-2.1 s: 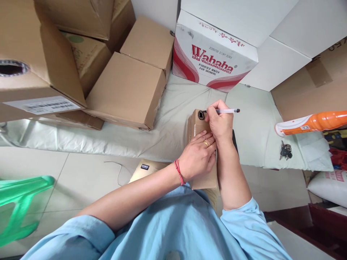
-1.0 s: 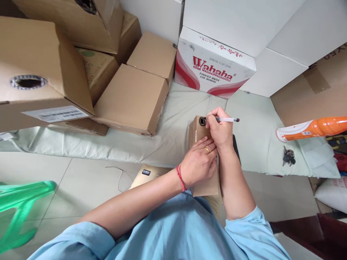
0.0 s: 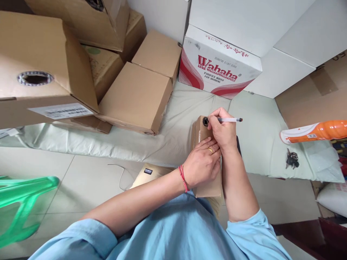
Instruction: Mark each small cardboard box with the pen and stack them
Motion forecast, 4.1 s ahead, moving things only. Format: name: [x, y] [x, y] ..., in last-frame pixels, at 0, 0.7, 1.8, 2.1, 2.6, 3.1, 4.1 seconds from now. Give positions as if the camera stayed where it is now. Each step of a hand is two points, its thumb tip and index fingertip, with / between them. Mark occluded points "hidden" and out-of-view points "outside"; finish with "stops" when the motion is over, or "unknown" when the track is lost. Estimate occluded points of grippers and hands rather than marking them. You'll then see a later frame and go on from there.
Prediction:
white pen with black tip: [227, 120] [230, 121] [262, 160] [260, 150] [261, 143] stops
black smartphone: [239, 147] [239, 147] [239, 147] [239, 147] [238, 149] [245, 156] [268, 167]
left hand: [218, 159]/[226, 151] [218, 159]/[226, 152] [220, 159]/[226, 150] [219, 159]/[226, 151] [219, 160]/[226, 153] [211, 205]/[222, 190] [204, 193]/[222, 190]
right hand: [211, 119]/[211, 122] [211, 120]/[213, 125] [256, 154]/[256, 150] [259, 154]/[269, 144] [224, 153]/[238, 149] [229, 152]/[239, 152] [224, 150]/[241, 144]

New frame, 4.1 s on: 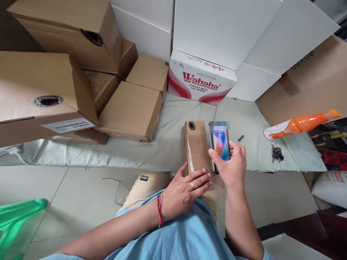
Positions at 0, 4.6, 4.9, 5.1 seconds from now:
small narrow taped cardboard box: [197, 153] [259, 114] stops
flat cardboard box with round hole: [43, 97] hidden [186, 163] [189, 146]
black smartphone: [220, 146] [218, 152] [228, 154] [227, 155]
right hand: [211, 149]/[225, 143] [213, 160]/[227, 151] [222, 162]/[235, 155] [230, 157]/[237, 153]

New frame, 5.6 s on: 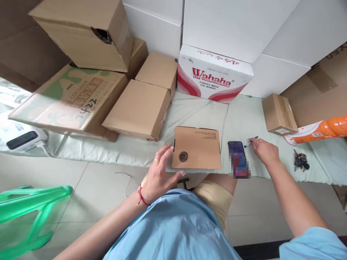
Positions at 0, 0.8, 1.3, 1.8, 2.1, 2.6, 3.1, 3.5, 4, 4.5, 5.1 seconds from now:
white pen with black tip: [251, 142] [215, 148] [205, 150] [203, 151] [202, 151] [202, 152] [201, 151] [200, 151] [198, 152] [196, 153] [196, 155]
left hand: [181, 169]/[174, 148] [185, 168]/[178, 141] stops
right hand: [252, 144]/[249, 141] [205, 146]/[203, 143] [195, 150]/[194, 154] [193, 150]/[191, 154] [192, 151]/[191, 156] [190, 151]/[189, 154] [192, 149]/[190, 153] [190, 149]/[188, 152] [188, 150]/[186, 154] [186, 153]/[184, 155] [186, 154]/[184, 156]

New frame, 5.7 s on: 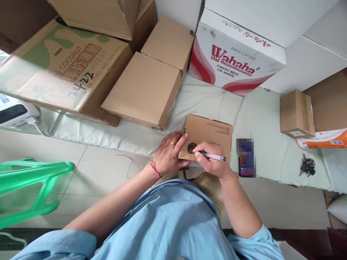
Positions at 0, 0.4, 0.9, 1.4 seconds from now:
white pen with black tip: [210, 155] [212, 155] [213, 155] [243, 160]
right hand: [196, 151]/[194, 156] [197, 152]/[196, 157] [200, 152]/[200, 158] [234, 150]/[234, 145]

